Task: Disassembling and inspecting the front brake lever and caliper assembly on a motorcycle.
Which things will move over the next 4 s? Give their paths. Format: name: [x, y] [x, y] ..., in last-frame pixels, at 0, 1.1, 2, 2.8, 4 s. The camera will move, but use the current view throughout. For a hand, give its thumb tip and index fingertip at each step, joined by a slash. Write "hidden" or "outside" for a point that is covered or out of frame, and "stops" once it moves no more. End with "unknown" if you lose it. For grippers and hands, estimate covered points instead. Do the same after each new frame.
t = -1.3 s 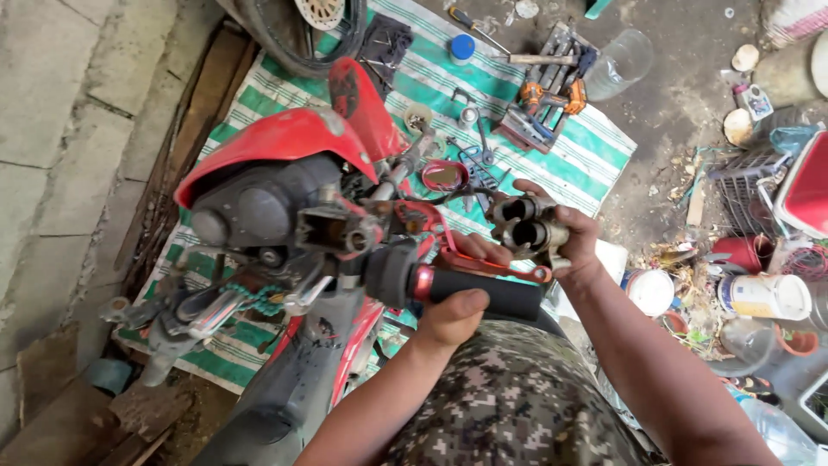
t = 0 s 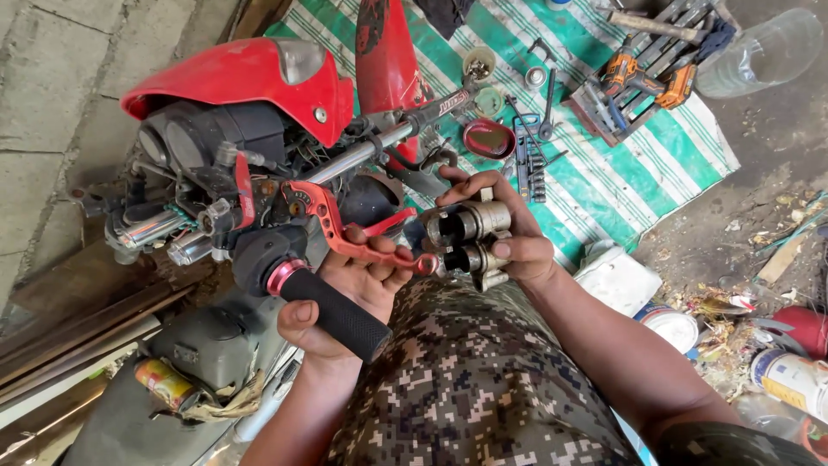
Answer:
metal brake caliper: [471, 239] [473, 243] [477, 244] [488, 239] [505, 223]
red brake lever: [349, 246] [342, 253] [340, 255] [351, 240] [339, 271]
left hand: [309, 319]/[363, 234] [310, 308]/[352, 244] [311, 308]/[348, 243] [309, 316]/[371, 215] [318, 312]/[346, 273]
right hand: [501, 252]/[470, 191] [506, 252]/[475, 194] [509, 253]/[478, 195] [525, 238]/[488, 189] [550, 199]/[492, 178]

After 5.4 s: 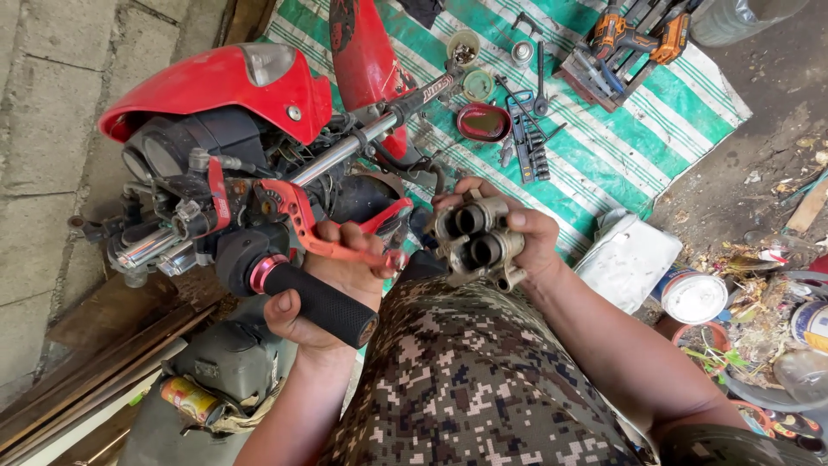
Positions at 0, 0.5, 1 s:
metal brake caliper: [477, 237] [496, 248] [513, 236]
left hand: [290, 304]/[329, 231] [376, 262]/[404, 252] [510, 182]/[531, 210]
right hand: [516, 223]/[457, 186] [526, 248]/[474, 191] [542, 246]/[493, 188]

